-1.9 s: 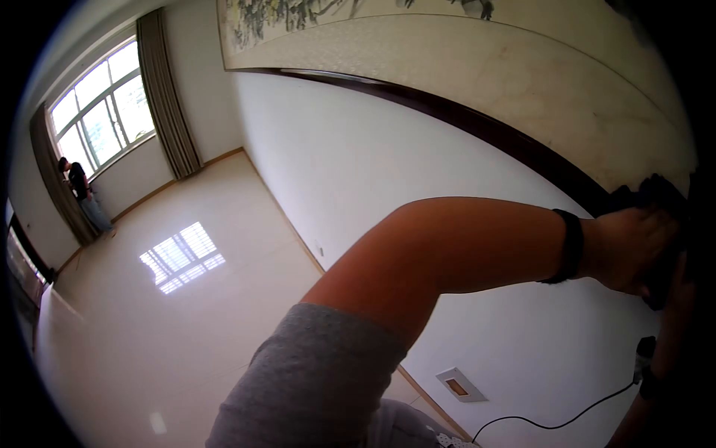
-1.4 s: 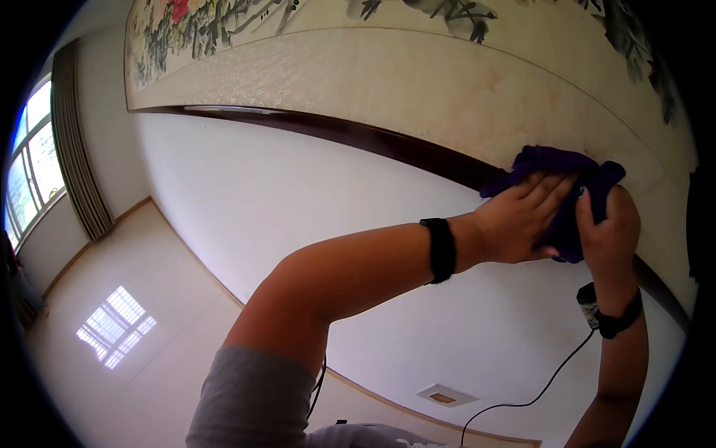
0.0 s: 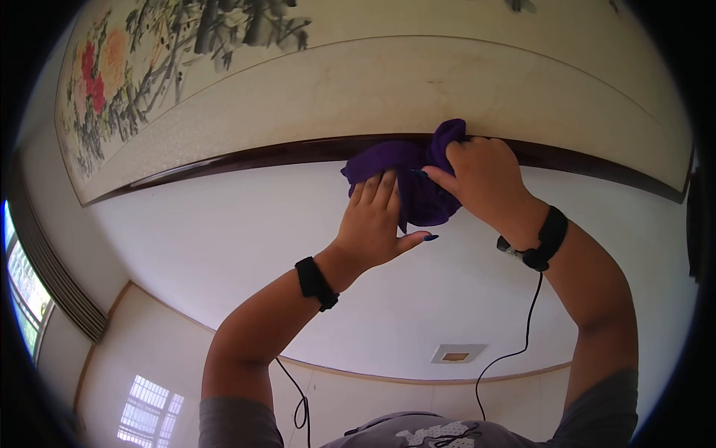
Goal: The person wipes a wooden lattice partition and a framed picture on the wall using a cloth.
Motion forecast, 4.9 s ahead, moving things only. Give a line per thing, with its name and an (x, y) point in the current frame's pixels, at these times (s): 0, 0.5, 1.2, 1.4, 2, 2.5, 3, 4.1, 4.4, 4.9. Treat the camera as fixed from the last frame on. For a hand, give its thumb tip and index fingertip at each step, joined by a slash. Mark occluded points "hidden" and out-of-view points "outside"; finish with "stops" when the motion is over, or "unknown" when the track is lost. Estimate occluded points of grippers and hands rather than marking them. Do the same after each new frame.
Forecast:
purple cleaning cloth: (412, 179) (598, 293) outside outside hidden hidden hidden hidden hidden hidden
left hand: (428, 234)/(398, 177) (561, 341)/(583, 310) outside outside unknown
right hand: (431, 172)/(462, 167) (599, 318)/(603, 325) outside unknown

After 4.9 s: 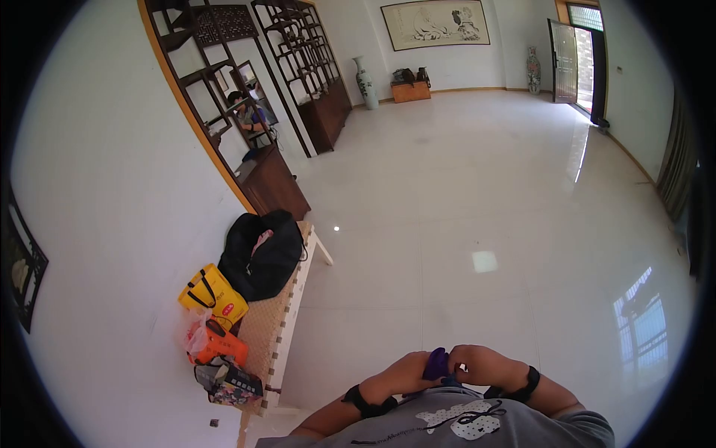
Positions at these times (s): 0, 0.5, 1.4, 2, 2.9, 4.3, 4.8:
purple cleaning cloth: (437, 365) (427, 245) (349, 185) (390, 135) (391, 102) (361, 89) (354, 86)
left hand: (439, 382)/(439, 368) (429, 254)/(424, 242) (353, 185)/(350, 183) (393, 137)/(393, 138) (393, 103)/(392, 106) (362, 87)/(363, 89) (354, 87)/(353, 90)
right hand: (460, 373)/(451, 370) (453, 257)/(444, 255) (369, 181)/(362, 185) (398, 135)/(395, 136) (397, 102)/(395, 103) (364, 89)/(364, 89) (356, 83)/(357, 84)

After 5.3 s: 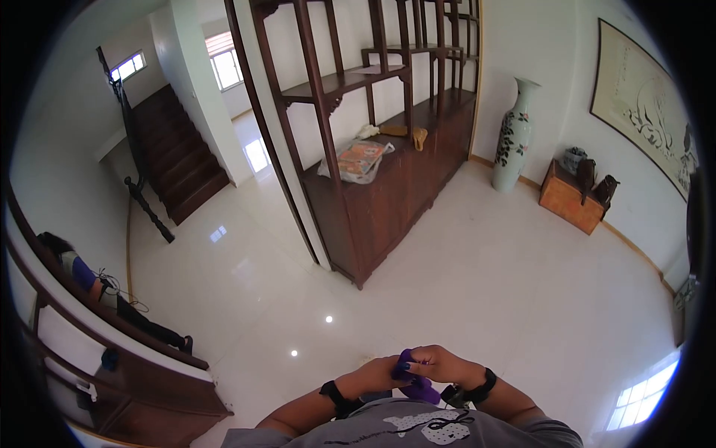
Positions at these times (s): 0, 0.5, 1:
purple cleaning cloth: (412, 375) (356, 254) (335, 168)
left hand: (409, 383)/(412, 363) (361, 271)/(354, 271) (322, 190)/(328, 191)
right hand: (407, 368)/(409, 371) (364, 243)/(357, 244) (355, 153)/(348, 155)

